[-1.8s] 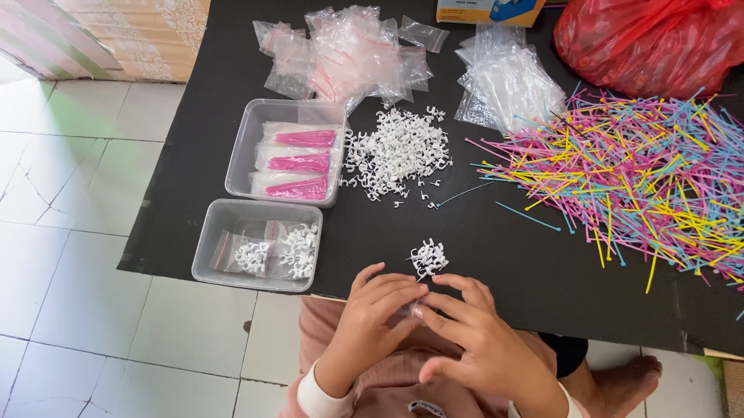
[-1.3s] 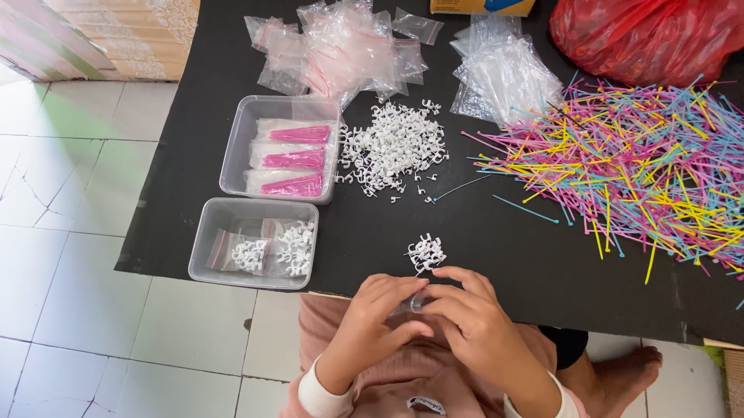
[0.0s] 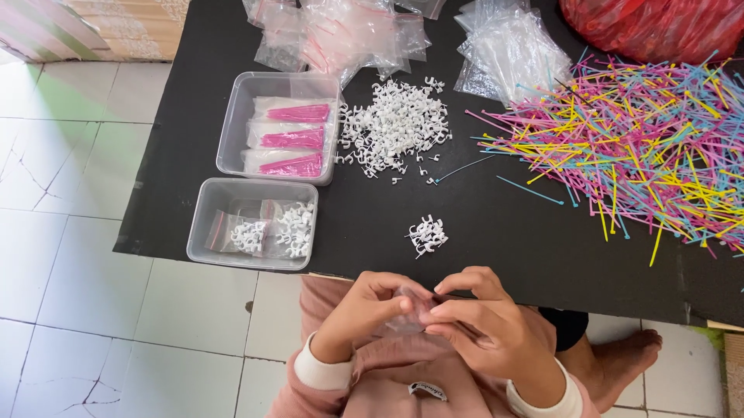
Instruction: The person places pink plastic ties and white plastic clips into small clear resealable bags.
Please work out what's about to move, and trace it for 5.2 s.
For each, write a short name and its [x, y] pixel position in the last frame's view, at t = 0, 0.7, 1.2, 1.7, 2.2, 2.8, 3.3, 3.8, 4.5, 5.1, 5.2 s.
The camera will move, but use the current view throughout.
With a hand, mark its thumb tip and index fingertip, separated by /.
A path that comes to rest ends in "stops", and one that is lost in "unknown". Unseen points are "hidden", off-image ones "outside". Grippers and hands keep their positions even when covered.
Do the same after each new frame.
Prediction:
small clear resealable bag: [410, 309] [427, 270] [392, 265] [385, 267] [423, 263] [399, 247] [381, 245] [423, 257] [393, 253] [407, 259] [420, 263]
white plastic clip: hidden hidden hidden [440, 240] [487, 255] hidden hidden hidden hidden hidden hidden
white plastic clip: hidden hidden hidden hidden hidden hidden [444, 219] [477, 248] hidden hidden hidden
left hand: [414, 304]/[428, 299] [423, 289]/[424, 253] [411, 276]/[393, 250] [404, 276]/[386, 247] [444, 283]/[425, 244] [420, 263]/[403, 229] [398, 255]/[381, 229] [442, 284]/[424, 242] [412, 274]/[392, 236] [426, 282]/[408, 246] [436, 286]/[421, 247]
right hand: [430, 328]/[430, 316] [429, 300]/[439, 257] [457, 259]/[452, 245] [436, 244]/[441, 239] [491, 254]/[485, 242] [461, 224]/[452, 211] [446, 219]/[446, 217] [483, 258]/[488, 255] [443, 236]/[437, 219] [465, 253]/[471, 247] [475, 261]/[480, 254]

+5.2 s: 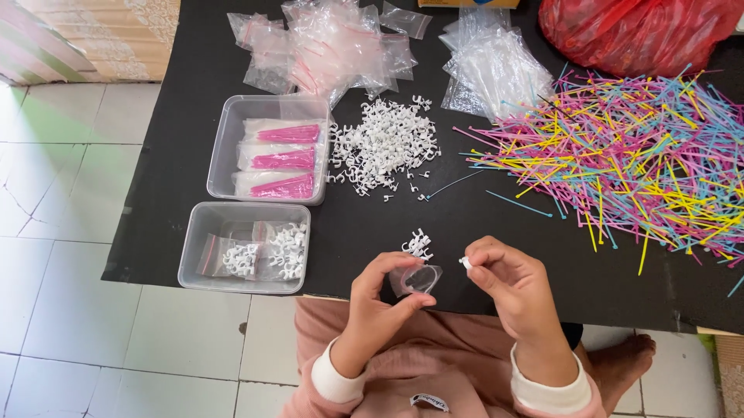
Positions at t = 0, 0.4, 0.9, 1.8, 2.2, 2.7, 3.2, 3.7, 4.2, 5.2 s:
small clear resealable bag: [415, 280] [428, 286] [376, 269] [439, 290] [385, 269] [372, 267] [422, 273] [426, 269] [367, 260] [389, 271]
white plastic clip: hidden hidden [420, 239] [452, 288] hidden hidden hidden hidden hidden hidden
white plastic clip: hidden hidden hidden hidden hidden [422, 233] [472, 258] hidden hidden hidden
left hand: [432, 302]/[416, 264] [448, 310]/[432, 269] [395, 287]/[373, 253] [462, 316]/[446, 272] [399, 290]/[382, 252] [386, 283]/[369, 251] [443, 299]/[425, 256] [441, 292]/[427, 253] [387, 270]/[365, 244] [404, 290]/[385, 254]
right hand: [469, 276]/[473, 269] [457, 292]/[460, 284] [429, 246]/[418, 232] [465, 286]/[459, 272] [442, 250]/[432, 238] [427, 238]/[419, 229] [467, 278]/[480, 263] [467, 263]/[464, 253] [427, 253]/[419, 245] [448, 258]/[442, 245]

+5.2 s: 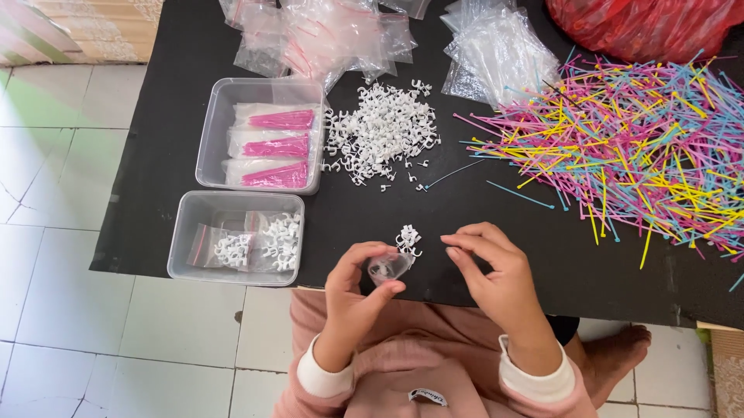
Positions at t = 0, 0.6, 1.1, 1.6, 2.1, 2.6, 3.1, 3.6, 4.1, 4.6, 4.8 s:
small clear resealable bag: [389, 268] [372, 263] [383, 270] [389, 270] [435, 277] [371, 259] [372, 262] [424, 275] [384, 261] [362, 254] [372, 255]
white plastic clip: hidden hidden [420, 239] [424, 241] [463, 273] hidden hidden hidden hidden hidden hidden
white plastic clip: hidden hidden hidden hidden hidden [407, 226] [421, 225] [456, 274] hidden hidden hidden
white plastic clip: hidden hidden hidden hidden hidden hidden hidden hidden hidden [402, 231] [420, 228]
left hand: [404, 287]/[385, 250] [385, 281]/[368, 248] [401, 281]/[383, 253] [407, 282]/[389, 254] [454, 304]/[439, 258] [389, 274]/[370, 244] [389, 275]/[371, 249] [443, 303]/[422, 256] [402, 277]/[384, 246] [377, 263]/[361, 239] [390, 269]/[370, 242]
right hand: [451, 255]/[445, 241] [433, 239]/[430, 232] [429, 243]/[426, 241] [427, 238]/[424, 241] [461, 270]/[460, 265] [433, 230]/[421, 224] [422, 229]/[417, 223] [459, 288]/[463, 274] [440, 239]/[431, 233] [408, 233]/[398, 229] [422, 230]/[420, 226]

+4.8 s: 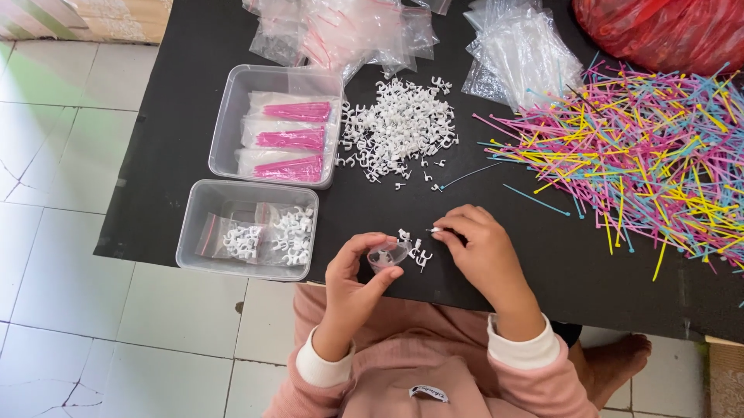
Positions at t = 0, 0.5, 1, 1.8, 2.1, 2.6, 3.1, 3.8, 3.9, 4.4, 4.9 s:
small clear resealable bag: [388, 255] [438, 270] [418, 265] [397, 260] [429, 276] [424, 274] [385, 261] [444, 283] [451, 285] [406, 265] [378, 257]
white plastic clip: [435, 230] [471, 277] hidden hidden hidden hidden hidden hidden hidden hidden hidden
white plastic clip: hidden hidden hidden [442, 248] [485, 270] hidden hidden hidden hidden hidden hidden
white plastic clip: hidden hidden hidden [427, 258] [426, 258] [425, 257] [423, 257] [485, 285] [474, 286] hidden hidden
left hand: [406, 270]/[387, 241] [461, 298]/[439, 252] [432, 289]/[415, 252] [416, 276]/[395, 246] [452, 300]/[429, 259] [443, 295]/[423, 258] [405, 276]/[384, 246] [467, 309]/[448, 266] [468, 313]/[455, 269] [425, 281]/[406, 251] [396, 267]/[379, 243]
right hand: [437, 231]/[435, 228] [466, 281]/[470, 268] [460, 262]/[452, 248] [443, 252]/[446, 251] [485, 267]/[482, 260] [473, 257]/[463, 250] [420, 262]/[420, 253] [480, 286]/[482, 276] [469, 299]/[477, 284] [458, 249]/[453, 241] [417, 246]/[415, 242]

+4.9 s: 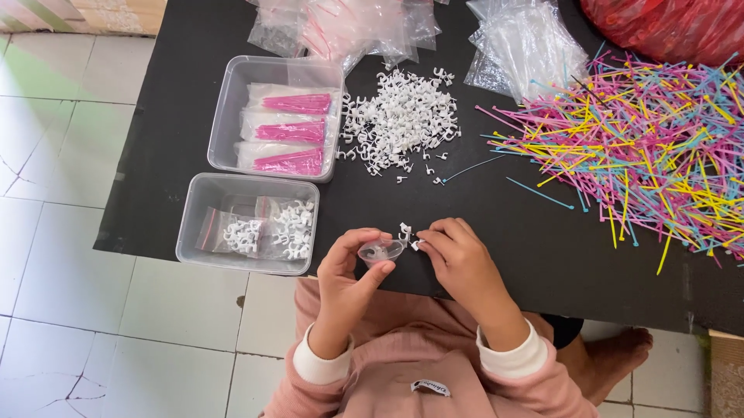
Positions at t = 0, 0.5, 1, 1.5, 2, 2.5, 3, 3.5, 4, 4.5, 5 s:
small clear resealable bag: [380, 252] [419, 262] [435, 266] [414, 262] [424, 261] [436, 261] [371, 253] [386, 252] [405, 257] [438, 271] [408, 262]
white plastic clip: [416, 244] [465, 234] hidden hidden hidden hidden hidden hidden hidden hidden hidden
white plastic clip: hidden [449, 193] [449, 193] [450, 195] [454, 208] [435, 263] hidden hidden hidden hidden hidden
white plastic clip: hidden hidden hidden hidden hidden hidden hidden [426, 230] [455, 229] [460, 280] hidden
left hand: [398, 262]/[380, 237] [437, 276]/[421, 246] [453, 285]/[436, 251] [427, 280]/[416, 246] [437, 284]/[424, 247] [451, 291]/[435, 247] [386, 274]/[363, 237] [399, 273]/[381, 237] [423, 274]/[404, 242] [456, 300]/[440, 255] [421, 283]/[407, 247]
right hand: [419, 240]/[418, 237] [472, 233]/[464, 229] [469, 255]/[459, 239] [449, 206]/[458, 179] [454, 217]/[457, 208] [456, 270]/[452, 250] [417, 242]/[404, 220] [429, 235]/[425, 225] [454, 232]/[449, 222] [461, 287]/[463, 271] [455, 243]/[454, 230]

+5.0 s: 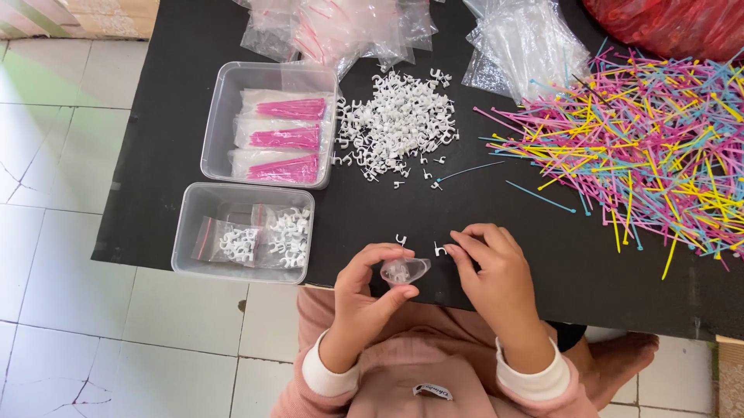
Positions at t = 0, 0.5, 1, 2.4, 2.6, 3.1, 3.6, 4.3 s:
small clear resealable bag: [403, 272] [398, 268] [430, 286] [410, 271] [420, 274] [425, 272] [442, 270] [450, 255]
white plastic clip: [439, 250] [451, 244] [433, 287] hidden hidden hidden hidden hidden
white plastic clip: [401, 239] [401, 239] [401, 239] [461, 252] [435, 271] hidden hidden hidden
left hand: [417, 292]/[402, 256] [411, 288]/[394, 253] [447, 313]/[434, 268] [427, 298]/[409, 256] [440, 304]/[422, 258] [447, 299]/[410, 263] [438, 274]/[437, 264] [443, 257]/[444, 252]
right hand: [452, 249]/[451, 236] [450, 257]/[455, 250] [449, 296]/[447, 286] [462, 257]/[464, 247] [441, 279]/[440, 264] [426, 296]/[435, 250] [455, 271]/[459, 265] [444, 276]/[447, 241]

